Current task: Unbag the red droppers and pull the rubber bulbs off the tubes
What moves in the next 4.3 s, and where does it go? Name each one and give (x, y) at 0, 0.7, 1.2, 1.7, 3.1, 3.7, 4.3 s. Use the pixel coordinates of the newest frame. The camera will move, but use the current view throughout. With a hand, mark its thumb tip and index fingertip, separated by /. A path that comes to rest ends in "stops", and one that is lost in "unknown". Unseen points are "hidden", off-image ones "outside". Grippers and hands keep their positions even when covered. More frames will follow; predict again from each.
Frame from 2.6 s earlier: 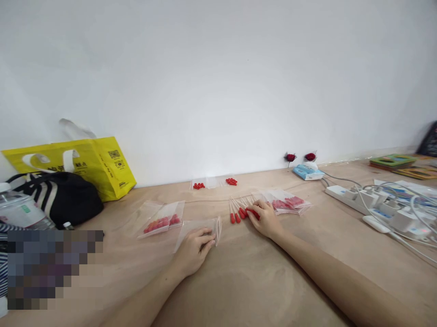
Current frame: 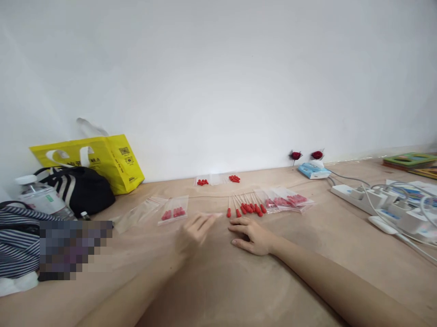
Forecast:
left hand: (208, 224)/(218, 218) (212, 234)/(218, 237) (216, 235)/(215, 240) (215, 236)/(213, 241) (214, 232)/(216, 238) (211, 230)/(214, 233) (206, 224)/(207, 227)
right hand: (235, 245)/(227, 231) (233, 235)/(226, 228) (226, 231)/(225, 233) (226, 231)/(225, 234) (222, 232)/(220, 235) (216, 234)/(217, 239) (212, 243)/(215, 240)

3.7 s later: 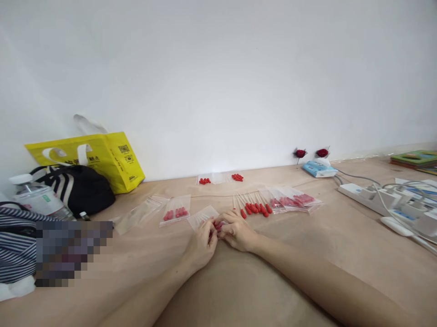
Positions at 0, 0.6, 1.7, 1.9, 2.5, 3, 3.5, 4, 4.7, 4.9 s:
clear zip bag: (206, 220) (207, 220) (215, 243) (216, 242) (215, 241) (215, 241) (214, 242) (214, 239) (209, 235) (209, 235)
bunch of red-bulb droppers: hidden hidden hidden hidden hidden hidden (223, 239) (226, 232) (229, 230) (230, 229)
left hand: (215, 231)/(218, 234) (210, 224)/(211, 228) (214, 256)/(216, 237) (213, 251)/(215, 239) (212, 249)/(215, 237) (212, 248)/(214, 237) (212, 247)/(214, 239) (208, 245)/(211, 237) (202, 242)/(204, 234) (201, 241)/(203, 233)
right hand: (220, 235)/(221, 240) (216, 245)/(219, 242) (229, 244)/(226, 244) (230, 243)/(226, 243) (227, 236)/(220, 228) (227, 256)/(223, 239) (230, 251)/(229, 242) (236, 238)/(233, 233) (233, 235)/(232, 229) (233, 233)/(233, 227)

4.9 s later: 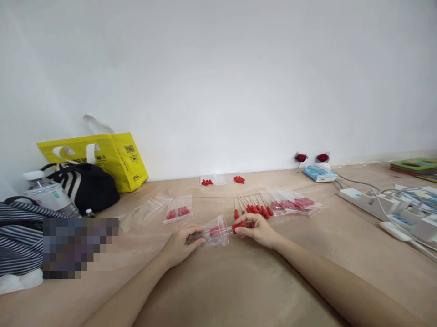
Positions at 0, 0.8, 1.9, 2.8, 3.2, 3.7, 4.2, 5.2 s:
bunch of red-bulb droppers: (232, 228) (248, 205) (248, 207) (248, 207) (248, 207) (248, 207) hidden hidden
red-bulb dropper: hidden hidden (218, 204) (218, 198) (227, 206) (228, 207) (230, 209) (231, 209)
bunch of red-bulb droppers: (209, 234) (207, 234) (211, 235) (222, 237) (226, 237) (226, 235) (231, 230) (241, 209)
left hand: (203, 239)/(206, 232) (203, 238)/(205, 231) (205, 239)/(210, 234) (220, 200)/(217, 198) (233, 209)/(231, 208) (216, 216)/(219, 212) (234, 205)/(231, 204) (212, 235)/(220, 228)
right hand: (235, 232)/(235, 227) (241, 207)/(237, 208) (220, 237)/(219, 233) (224, 245)/(223, 240) (231, 244)/(222, 238) (231, 240)/(224, 237) (233, 233)/(230, 231) (242, 212)/(237, 211)

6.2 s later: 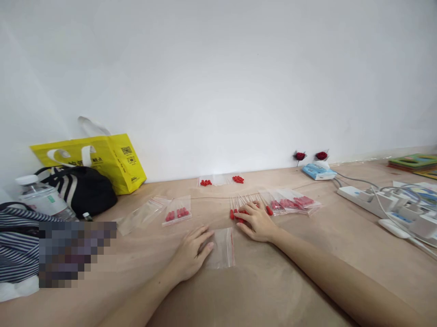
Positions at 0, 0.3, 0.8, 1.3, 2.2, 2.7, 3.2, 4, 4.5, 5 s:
clear zip bag: (215, 248) (216, 249) (215, 249) (201, 261) (138, 228) stops
clear zip bag: (177, 211) (177, 211) (177, 211) (177, 211) (180, 212) (211, 235) (205, 238) stops
left hand: (212, 244)/(215, 234) (212, 246)/(214, 232) (209, 241)/(211, 230) (204, 252)/(198, 243) (190, 224)/(190, 213) (209, 254)/(220, 234) (218, 249)/(220, 229) (219, 229)/(229, 229) (223, 232)/(227, 238) (220, 232)/(226, 239)
right hand: (239, 225)/(234, 218) (238, 218)/(234, 214) (233, 278)/(216, 256) (234, 275)/(219, 259) (234, 275)/(220, 257) (233, 271)/(220, 255) (222, 234)/(225, 242) (224, 237)/(229, 244) stops

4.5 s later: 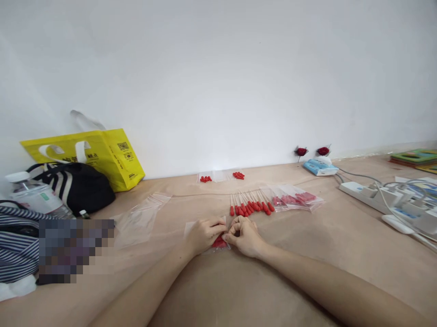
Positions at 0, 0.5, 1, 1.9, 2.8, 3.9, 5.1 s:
left hand: (223, 229)/(227, 235) (220, 230)/(226, 236) (220, 229)/(227, 234) (222, 229)/(226, 235) (220, 228)/(227, 231) (222, 228)/(229, 229) (204, 248)/(210, 229)
right hand: (224, 236)/(230, 242) (224, 237)/(230, 243) (234, 231)/(225, 232) (228, 233)/(228, 237) (230, 231)/(230, 236) (228, 229)/(230, 233) (232, 234)/(225, 236)

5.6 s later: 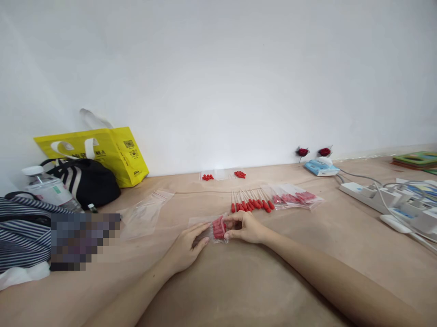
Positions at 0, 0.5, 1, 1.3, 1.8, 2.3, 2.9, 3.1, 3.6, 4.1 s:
clear zip bag: (210, 229) (210, 228) (208, 229) (208, 229) (208, 233) (208, 233) (205, 227) (200, 225) (176, 227) (172, 230)
bunch of red-bulb droppers: hidden hidden (215, 227) (216, 228) (222, 231) (222, 231) (222, 223) (224, 215) (231, 200) (224, 206)
left hand: (207, 238)/(212, 225) (206, 236)/(212, 224) (205, 236)/(211, 224) (204, 237)/(211, 225) (204, 239)/(211, 227) (204, 239)/(211, 228) (200, 236)/(206, 225) (194, 234)/(199, 224) (199, 218)/(203, 213) (223, 205)/(225, 200)
right hand: (225, 238)/(222, 226) (224, 235)/(217, 225) (221, 241)/(220, 227) (220, 242)/(221, 230) (223, 243)/(222, 233) (225, 240)/(224, 234) (222, 231)/(220, 225) (224, 218)/(226, 213) (230, 204)/(224, 203) (223, 216)/(221, 207)

